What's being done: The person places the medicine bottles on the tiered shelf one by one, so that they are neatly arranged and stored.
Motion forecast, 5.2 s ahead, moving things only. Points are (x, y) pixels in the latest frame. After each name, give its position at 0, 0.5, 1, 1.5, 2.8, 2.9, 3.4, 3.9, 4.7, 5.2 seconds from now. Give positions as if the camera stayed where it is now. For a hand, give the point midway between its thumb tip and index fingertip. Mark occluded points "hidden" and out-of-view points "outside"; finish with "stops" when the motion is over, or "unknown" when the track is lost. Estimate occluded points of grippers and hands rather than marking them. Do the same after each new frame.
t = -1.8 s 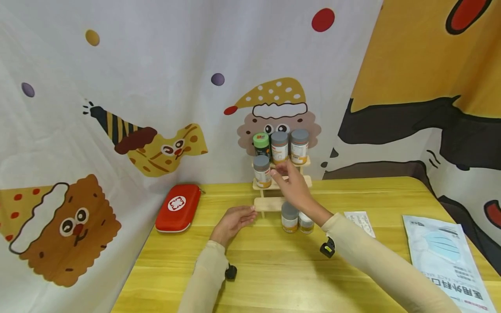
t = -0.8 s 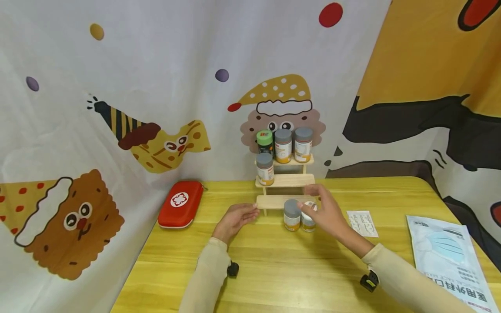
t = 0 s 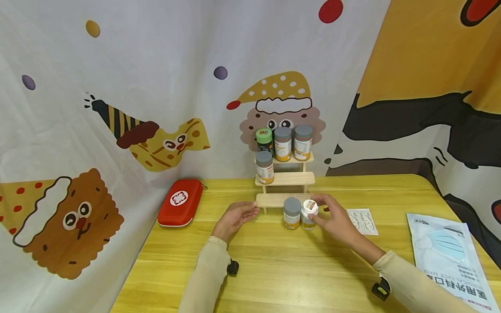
small white medicine bottle: (309, 214) (309, 214) (310, 212) (314, 206) (297, 170) (294, 168) (286, 164) stops
right hand: (312, 207) (313, 209) (313, 209) (316, 202) (300, 166) (296, 165) (289, 161) (285, 162) (286, 160) (289, 162)

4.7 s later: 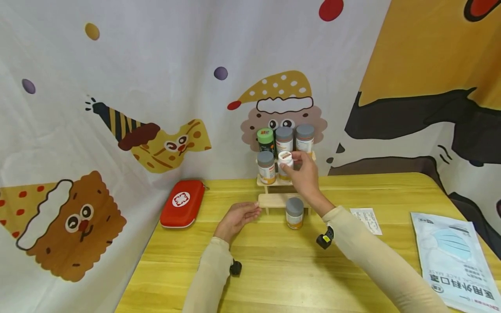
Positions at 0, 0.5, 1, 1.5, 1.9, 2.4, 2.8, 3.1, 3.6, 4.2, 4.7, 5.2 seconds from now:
gray-capped medicine bottle with white and orange label: (294, 213) (294, 213) (294, 213) (294, 214) (295, 213) (295, 213) (295, 214) (295, 212) (302, 198) (305, 171) (304, 167) (304, 165)
right hand: (287, 160) (291, 162) (292, 184) (294, 203) (296, 208) (297, 209) (296, 208) (296, 206) (304, 191) (309, 165) (308, 161) (308, 159)

